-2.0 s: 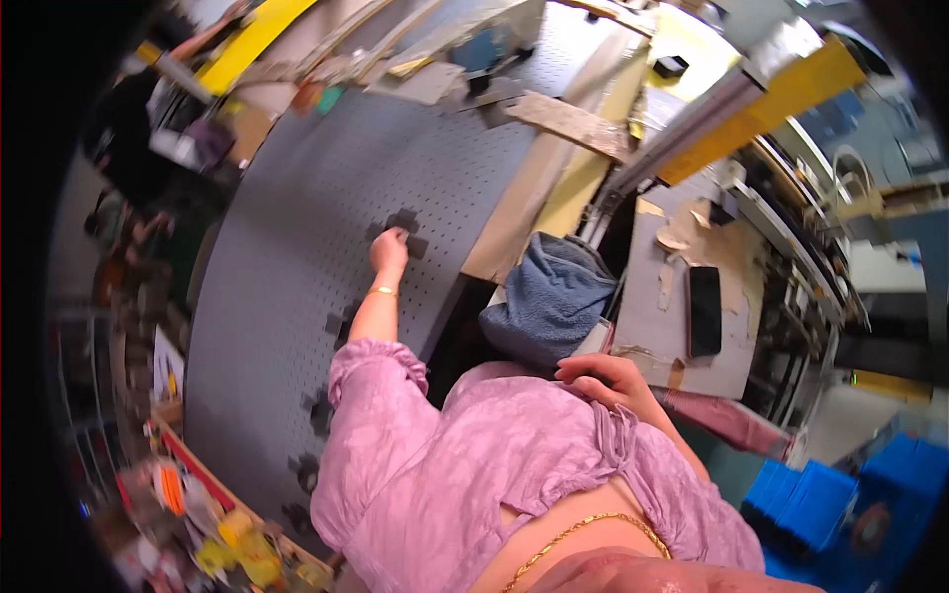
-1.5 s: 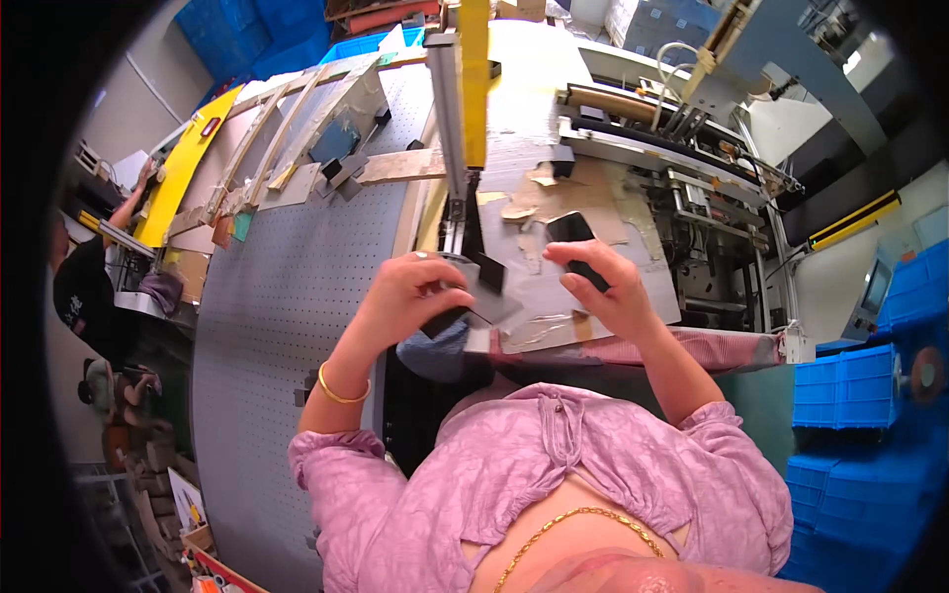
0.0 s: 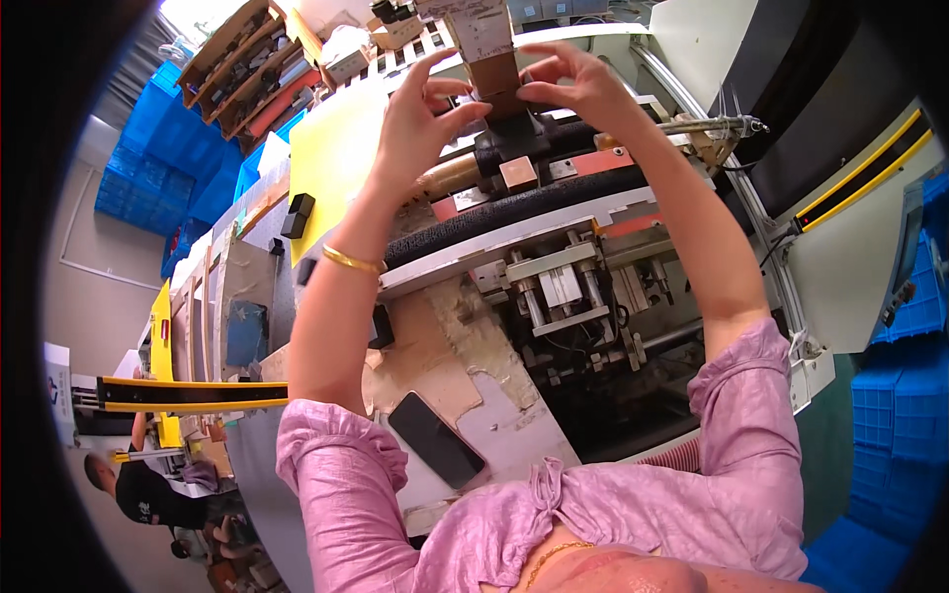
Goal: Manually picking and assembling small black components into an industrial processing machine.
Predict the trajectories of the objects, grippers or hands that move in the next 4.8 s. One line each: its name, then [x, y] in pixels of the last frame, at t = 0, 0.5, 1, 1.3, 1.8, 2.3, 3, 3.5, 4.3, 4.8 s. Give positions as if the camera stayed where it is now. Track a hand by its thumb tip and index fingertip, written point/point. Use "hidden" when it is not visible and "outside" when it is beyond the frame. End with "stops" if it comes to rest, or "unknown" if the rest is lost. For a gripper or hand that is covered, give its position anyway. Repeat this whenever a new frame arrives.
black cross-shaped box blank: [320, 550] [320, 550] [325, 479] [322, 471] [355, 586] [493, 546] [496, 182] hidden hidden hidden
black cross-shaped box blank: [333, 548] [333, 548] [333, 548] [333, 548] [333, 548] [333, 548] [333, 548] [333, 548] [317, 485] outside
left hand: [485, 115]/[458, 63] [419, 448]/[408, 440] [335, 478]/[320, 474] [323, 460]/[326, 459] [386, 548]/[380, 540] [485, 518]/[482, 505] [480, 167]/[458, 119] [487, 295]/[451, 245] [325, 469]/[325, 466] [376, 559]/[367, 547]
right hand: [521, 97]/[516, 57] [496, 464]/[481, 456] [388, 558]/[388, 553] [373, 562]/[373, 556] [413, 527]/[383, 513] [524, 495]/[503, 466] [533, 141]/[523, 103] [527, 278]/[514, 251] [376, 553]/[376, 544] [410, 526]/[384, 509]

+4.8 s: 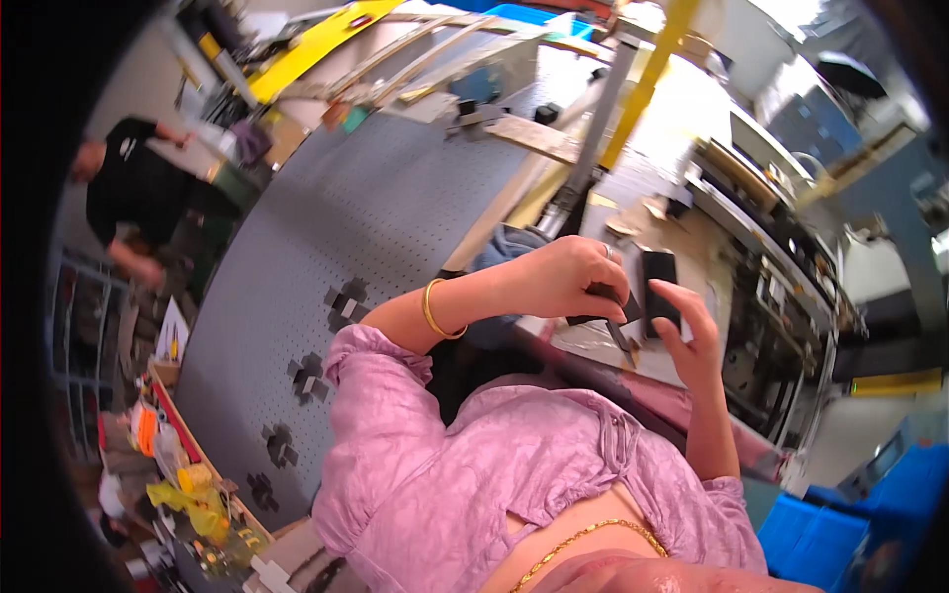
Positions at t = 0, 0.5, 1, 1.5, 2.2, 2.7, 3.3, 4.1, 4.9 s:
black cross-shaped box blank: [620, 308] [764, 375] [803, 298] [860, 228] hidden hidden hidden hidden hidden
black cross-shaped box blank: [347, 304] hidden hidden hidden [376, 254] [421, 221] [696, 353] [795, 283] hidden
left hand: [616, 318]/[616, 302] [715, 364]/[724, 352] [751, 302]/[775, 282] [816, 197]/[830, 171] [411, 247]/[400, 234] [431, 227]/[434, 226] [684, 352]/[680, 333] [753, 286]/[780, 263] [751, 286]/[769, 275]
right hand: [656, 320]/[660, 288] [736, 370]/[748, 338] [772, 317]/[796, 288] [827, 207]/[835, 191] [591, 341]/[576, 339] [524, 316]/[513, 308] [687, 362]/[688, 334] [778, 303]/[799, 272] [764, 302]/[763, 282]

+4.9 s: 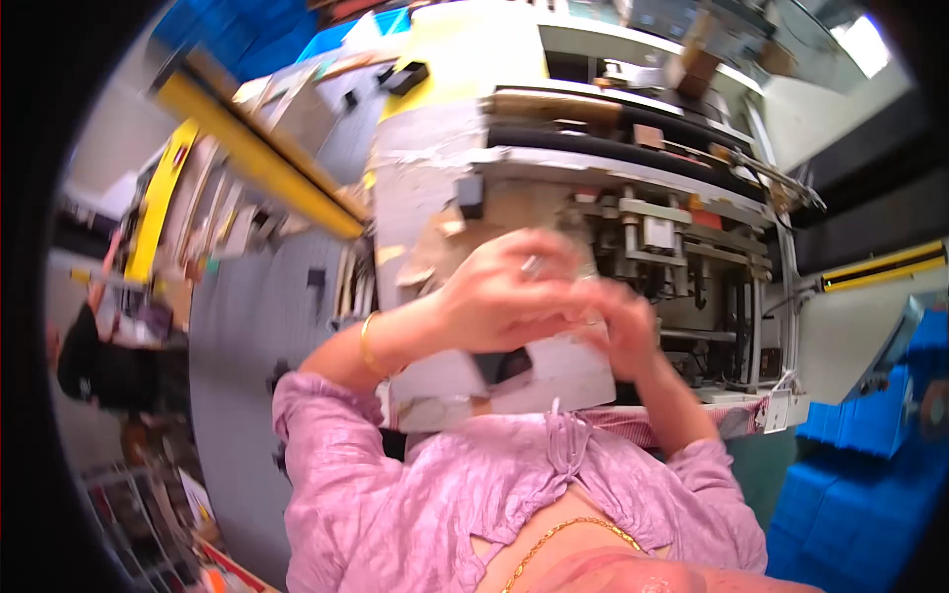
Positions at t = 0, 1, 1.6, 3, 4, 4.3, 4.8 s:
black cross-shaped box blank: [279, 378] [278, 380] [534, 479] hidden hidden hidden hidden
black cross-shaped box blank: [280, 458] [280, 458] [280, 458] [280, 458] [253, 386] [372, 522] [605, 429]
left hand: [569, 296]/[582, 274] [310, 353]/[314, 347] [523, 427]/[527, 417] [621, 256]/[638, 221] [313, 351]/[314, 343] [427, 451]/[423, 435] [548, 386]/[554, 366]
right hand: [607, 297]/[597, 268] [377, 422]/[359, 403] [566, 408]/[555, 366] [674, 217]/[664, 202] [372, 429]/[358, 412] [477, 416]/[456, 390] [588, 379]/[597, 320]

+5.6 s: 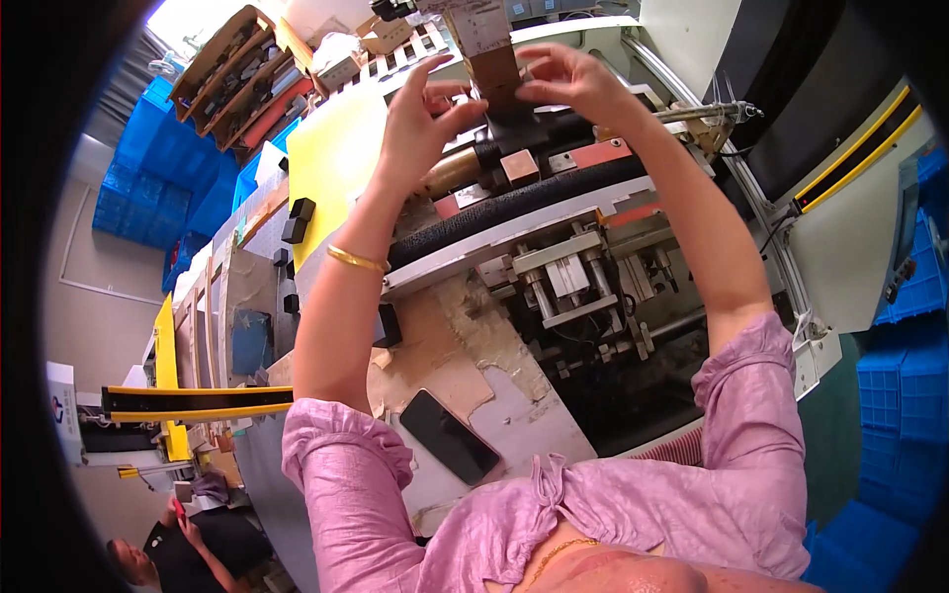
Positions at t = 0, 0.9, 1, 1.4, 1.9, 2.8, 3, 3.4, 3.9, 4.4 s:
black cross-shaped box blank: [363, 583] [363, 583] [330, 508] [293, 536] outside [540, 317] [513, 145] hidden hidden hidden
black cross-shaped box blank: [357, 555] [357, 555] [357, 555] [357, 555] [357, 555] [357, 555] [357, 555] [357, 555] [343, 513] [336, 473]
left hand: [481, 116]/[454, 66] [355, 496]/[336, 494] [355, 496]/[344, 493] [333, 487]/[336, 484] [459, 556]/[453, 547] [509, 311]/[487, 251] [486, 137]/[458, 92] [524, 221]/[480, 150] [341, 497]/[334, 497] [333, 488]/[334, 483]
right hand: [516, 100]/[510, 63] [432, 544]/[425, 531] [414, 553]/[408, 539] [398, 549]/[383, 537] [500, 533]/[475, 512] [564, 291]/[548, 217] [528, 121]/[520, 87] [590, 113]/[568, 92] [446, 539]/[436, 532] [403, 539]/[389, 527]

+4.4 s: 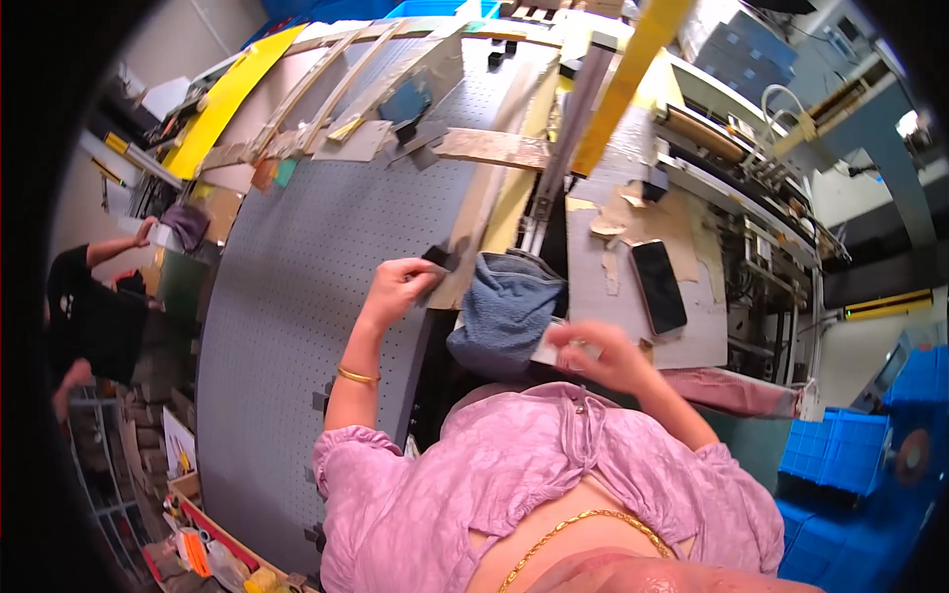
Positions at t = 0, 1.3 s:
black cross-shaped box blank: [442, 267] [755, 257]
left hand: [431, 278]/[435, 274] [749, 267]/[769, 240]
right hand: [566, 356]/[555, 336] [773, 274]/[789, 243]

